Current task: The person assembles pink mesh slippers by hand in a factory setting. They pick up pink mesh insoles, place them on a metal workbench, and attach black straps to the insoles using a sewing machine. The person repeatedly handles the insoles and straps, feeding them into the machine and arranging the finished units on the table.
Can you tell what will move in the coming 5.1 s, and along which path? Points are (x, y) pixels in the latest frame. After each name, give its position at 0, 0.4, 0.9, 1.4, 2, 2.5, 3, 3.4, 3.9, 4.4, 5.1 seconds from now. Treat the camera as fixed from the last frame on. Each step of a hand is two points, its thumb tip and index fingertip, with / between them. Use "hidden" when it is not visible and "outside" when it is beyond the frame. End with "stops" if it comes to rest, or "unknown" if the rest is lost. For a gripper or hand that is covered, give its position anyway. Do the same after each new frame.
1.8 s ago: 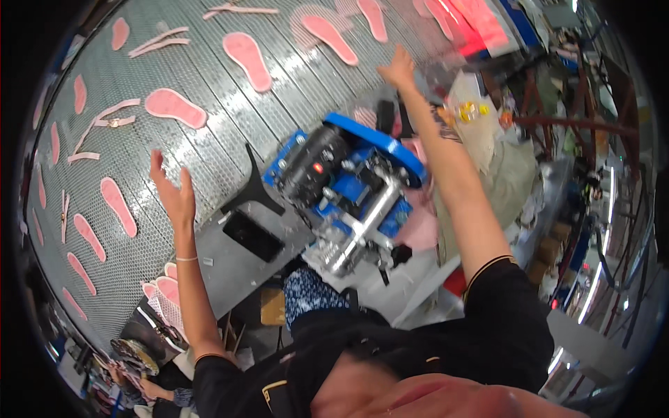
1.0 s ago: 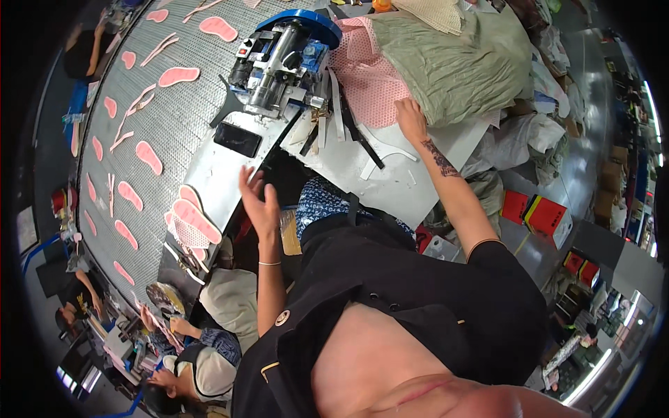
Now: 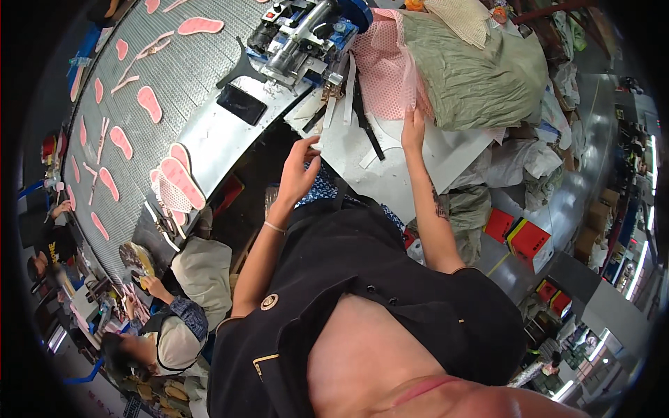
pink mesh slipper upper: (397, 92) (416, 102) (328, 132) (311, 127) (285, 118) (302, 118) (273, 98) (279, 109) (281, 113) (272, 109) (233, 109)
left hand: (317, 160)/(318, 140) (351, 148)/(352, 126) (312, 114)/(321, 114) (300, 100)/(309, 109) (274, 91)/(284, 101) (292, 81)/(296, 99) (259, 81)/(263, 84) (292, 125)/(296, 127) (292, 125)/(300, 125) (278, 103)/(278, 97) (249, 124)/(277, 131)
right hand: (408, 106)/(409, 98) (424, 122)/(417, 115) (369, 143)/(353, 136) (341, 143)/(332, 140) (315, 131)/(306, 133) (327, 134)/(320, 133) (303, 100)/(301, 108) (304, 89)/(308, 91) (309, 93)/(314, 89) (308, 89)/(314, 81) (341, 83)/(333, 85)

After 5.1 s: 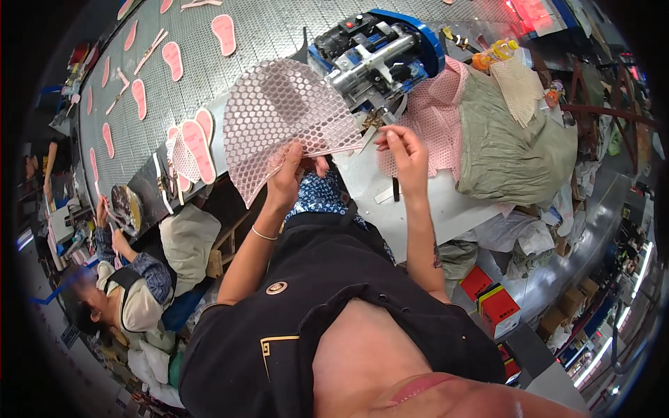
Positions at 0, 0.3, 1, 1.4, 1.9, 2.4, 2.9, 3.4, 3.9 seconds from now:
pink mesh slipper upper: (284, 120) (280, 68) (202, 140) (213, 47) outside hidden hidden hidden hidden
pink insole: hidden outside hidden hidden outside (382, 1) hidden hidden hidden
stool with cardboard-covered seat: (281, 206) (281, 206) (281, 206) (281, 206) (281, 206) (281, 206) (297, 227) (284, 257) (277, 254)
left hand: (294, 141)/(319, 157) (285, 88)/(306, 86) (209, 146)/(212, 137) (247, 65)/(243, 53) outside (260, 166)/(267, 160) (300, 207)/(301, 205) (291, 247)/(295, 241) (281, 231)/(280, 231)
right hand: (394, 131)/(385, 129) (449, 13)/(443, 14) outside outside outside (428, 2)/outside (468, 206)/(478, 196) (435, 226)/(445, 210) (427, 188)/(439, 170)

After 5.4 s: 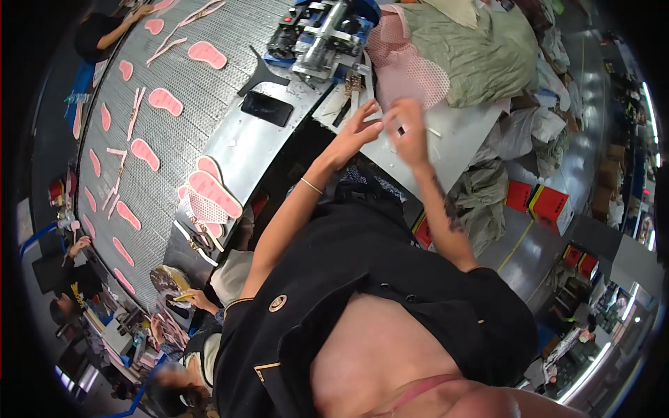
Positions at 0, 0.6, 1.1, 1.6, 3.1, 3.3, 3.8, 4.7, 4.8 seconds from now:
pink mesh slipper upper: (402, 89) (343, 123) (337, 112) (301, 102) (193, 113) (185, 101) outside outside outside
left hand: (377, 125)/(374, 106) (329, 95)/(343, 102) (312, 83)/(322, 92) (296, 109)/(295, 109) (190, 123)/(190, 124) (179, 108)/(177, 111) outside (207, 141)/(188, 131) (221, 141)/(203, 128)
right hand: (388, 118)/(392, 113) (372, 129)/(368, 122) (358, 108)/(353, 106) (322, 90)/(324, 96) outside outside outside outside (447, 53)/(465, 48)

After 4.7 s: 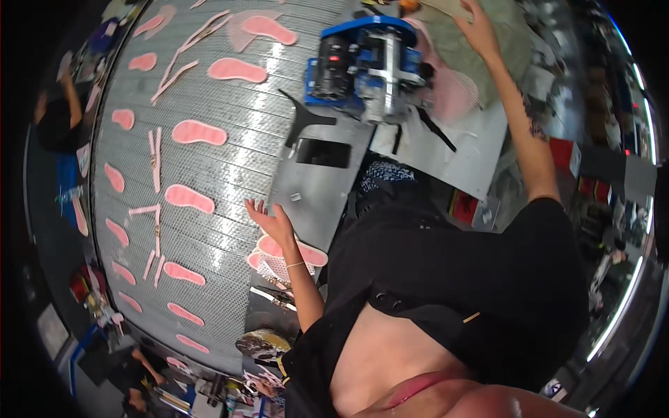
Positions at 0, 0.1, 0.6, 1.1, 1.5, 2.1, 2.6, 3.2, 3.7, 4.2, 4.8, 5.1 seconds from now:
pink mesh slipper upper: (455, 94) (455, 94) (455, 94) (473, 136) (428, 157) (400, 145) (376, 141) (329, 154) (286, 191) (230, 173) (231, 52) (232, 44)
pink insole: (237, 70) (237, 70) (237, 70) (237, 70) (237, 70) (237, 70) (237, 70) (237, 70) (237, 70) (253, 41) (266, 14) (241, 49)
left hand: (274, 205)/(246, 200) (291, 200)/(264, 192) (339, 202)/(314, 191) (431, 148)/(424, 131) (409, 136)/(413, 140) (369, 123)/(377, 130) (380, 157)/(374, 153) (337, 174)/(336, 174) (276, 205)/(279, 197) (222, 189)/(222, 180) (255, 60)/(231, 52) (254, 146)/(227, 140)
right hand: (449, 21)/(457, 3) (477, 67)/(489, 58) (466, 95)/(472, 91) (486, 141)/(483, 133) (456, 167)/(444, 146) (422, 141)/(414, 141) (396, 129)/(395, 125) (394, 148)/(390, 148) (319, 138)/(315, 132) (257, 51)/(259, 32) (260, 35)/(282, 12) (245, 57)/(257, 34)

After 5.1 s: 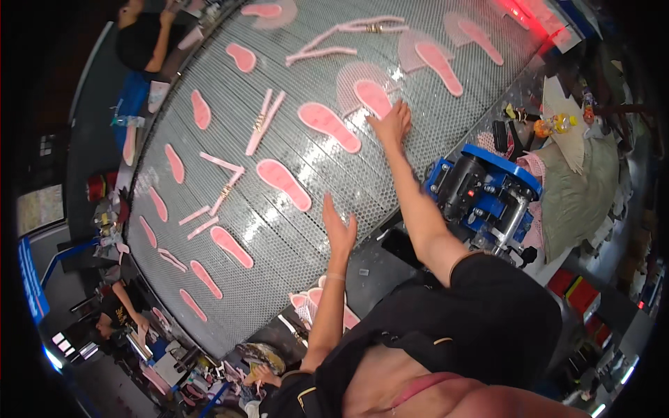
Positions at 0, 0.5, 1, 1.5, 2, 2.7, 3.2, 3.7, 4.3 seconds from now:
pink mesh slipper upper: hidden (527, 235) (527, 235) (528, 231) (490, 292) (478, 280) (470, 279) (479, 278) (454, 255)
pink insole: (375, 101) (408, 117) stops
left hand: (350, 212)/(326, 193) (364, 273)/(346, 259) (407, 291)/(395, 273) (455, 299)/(452, 280) (483, 282)/(487, 274) (473, 257)/(475, 260) (462, 261)/(464, 264) (472, 251)/(471, 253) (447, 255)/(435, 246)
right hand: (376, 113)/(398, 95) (424, 298)/(422, 296) (515, 235)/(520, 228) (529, 232)/(533, 229) (498, 287)/(517, 270) (498, 275)/(496, 270) (492, 275)/(490, 270) (493, 284)/(489, 280) (476, 254)/(473, 253)

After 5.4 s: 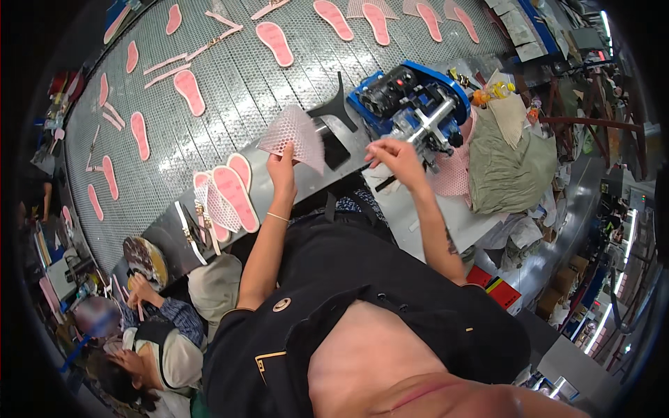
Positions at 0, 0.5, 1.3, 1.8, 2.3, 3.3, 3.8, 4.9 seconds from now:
pink mesh slipper upper: (294, 137) (262, 110) (330, 16) (330, 16) (330, 16) (330, 16) hidden hidden
pink mesh slipper upper: hidden hidden hidden hidden (448, 177) (407, 190) (392, 193) (377, 178)
pink insole: (333, 19) (335, 16) (360, 13) (340, 34) (340, 34) (340, 34) (340, 34) hidden
left hand: (289, 144)/(291, 143) (244, 114)/(250, 112) (318, 67)/(310, 45) (269, 136)/(254, 115) (282, 163)/(271, 140) (413, 184)/(416, 179) (392, 159)/(395, 169) (376, 194)/(372, 189)
right hand: (373, 149)/(370, 149) (340, 32)/(351, 26) (347, 32)/(366, 24) (271, 152)/(265, 137) (429, 190)/(436, 183) (422, 202)/(443, 186) (415, 209)/(410, 202) (406, 173)/(404, 172)

